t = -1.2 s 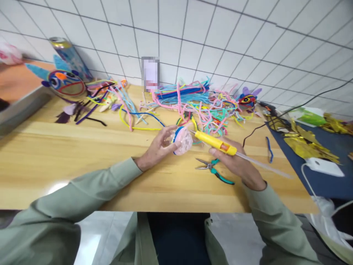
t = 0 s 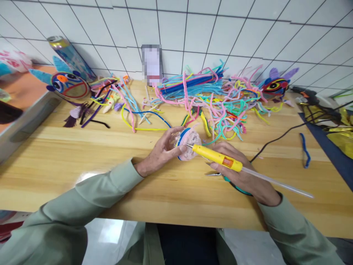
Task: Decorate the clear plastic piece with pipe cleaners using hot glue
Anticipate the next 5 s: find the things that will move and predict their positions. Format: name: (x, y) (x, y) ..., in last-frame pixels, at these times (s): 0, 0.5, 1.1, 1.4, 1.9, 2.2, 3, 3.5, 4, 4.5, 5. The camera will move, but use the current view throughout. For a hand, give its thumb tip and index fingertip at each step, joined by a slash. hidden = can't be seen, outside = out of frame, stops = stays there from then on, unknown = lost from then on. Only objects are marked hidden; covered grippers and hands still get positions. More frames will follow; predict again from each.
right hand: (210, 162)/(208, 159) (209, 161)/(209, 160) (209, 159)/(211, 160) (208, 158)/(213, 161) (208, 158)/(213, 161) (208, 159)/(212, 162) (208, 159)/(215, 163) stops

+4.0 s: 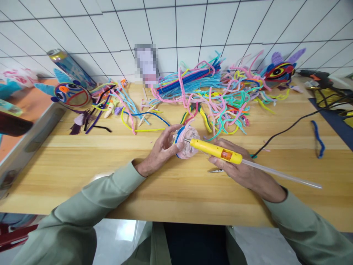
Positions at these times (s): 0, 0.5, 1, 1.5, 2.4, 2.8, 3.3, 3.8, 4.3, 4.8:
clear plastic piece with pink and blue pipe cleaners: (186, 141) (186, 142) (186, 142) (186, 142) (186, 142) (186, 142) (190, 147) stops
yellow hot glue gun: (217, 151) (217, 149) (217, 150) (217, 151) (217, 152) (221, 147) (278, 138) stops
left hand: (183, 145)/(183, 127) (184, 145)/(184, 127) (184, 145)/(183, 127) (183, 145)/(183, 127) (183, 145)/(183, 127) (183, 144)/(182, 127) (187, 151)/(186, 131) (189, 154)/(189, 134) (190, 156)/(191, 135) (191, 157)/(192, 135)
right hand: (208, 156)/(216, 159) (209, 155)/(217, 158) (209, 155)/(217, 159) (209, 155)/(218, 159) (209, 155)/(217, 159) (212, 152)/(218, 157) (280, 146)/(277, 132) (225, 146)/(222, 142) (194, 141)/(199, 144) (195, 140)/(201, 141)

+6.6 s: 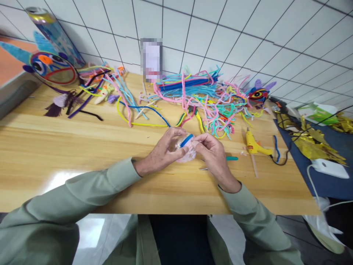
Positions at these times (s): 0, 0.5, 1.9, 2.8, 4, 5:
left hand: (187, 148)/(187, 136) (186, 149)/(187, 137) (188, 146)/(185, 139) (170, 120)/(171, 130) (172, 123)/(170, 130) (171, 125)/(169, 131)
right hand: (190, 142)/(193, 143) (191, 143)/(193, 142) (191, 142)/(192, 142) (189, 143)/(187, 135) stops

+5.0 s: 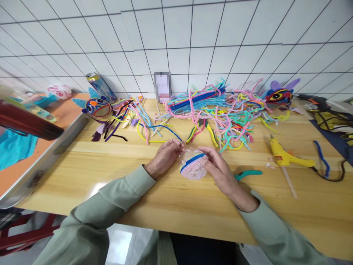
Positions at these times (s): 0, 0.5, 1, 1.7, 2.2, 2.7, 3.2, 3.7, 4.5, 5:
left hand: (181, 141)/(180, 146) (181, 141)/(179, 147) (181, 141)/(179, 147) (180, 140)/(180, 144) (181, 141)/(180, 144) (181, 140)/(180, 143) (179, 138)/(177, 146) (180, 139)/(180, 143) (196, 181)/(205, 160) (196, 185)/(204, 157)
right hand: (200, 159)/(197, 150) (201, 159)/(198, 150) (201, 158)/(197, 150) (200, 158)/(198, 150) (201, 158)/(198, 150) (200, 159)/(198, 151) (201, 159)/(198, 150) (200, 157)/(198, 150) (200, 155)/(196, 148) (208, 167)/(203, 163)

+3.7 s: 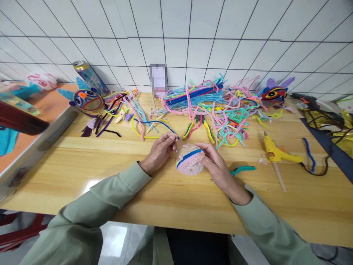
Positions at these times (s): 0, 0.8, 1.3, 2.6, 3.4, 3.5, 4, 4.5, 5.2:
left hand: (177, 135)/(176, 139) (192, 178)/(202, 156) (193, 182)/(201, 153) stops
right hand: (197, 154)/(194, 147) (197, 152)/(193, 145) (204, 163)/(200, 159) (198, 169)/(195, 175) (198, 171)/(196, 175) (198, 171)/(196, 175) (198, 170)/(195, 173) (198, 172)/(195, 176) (198, 171)/(196, 177)

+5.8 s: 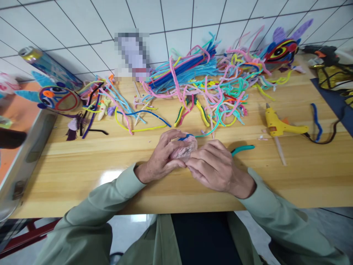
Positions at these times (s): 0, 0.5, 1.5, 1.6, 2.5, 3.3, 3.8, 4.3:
left hand: (185, 169)/(190, 142) (187, 173)/(192, 143) (185, 166)/(191, 145) (184, 170)/(192, 146) (169, 154)/(174, 157) (184, 150)/(182, 138) (188, 154)/(186, 139) (188, 157)/(188, 141)
right hand: (189, 163)/(187, 169) (194, 160)/(189, 166) (230, 137)/(232, 126) (210, 152)/(214, 126) (181, 160)/(187, 129) (181, 163)/(185, 130) (193, 146)/(197, 149) (194, 150)/(197, 152)

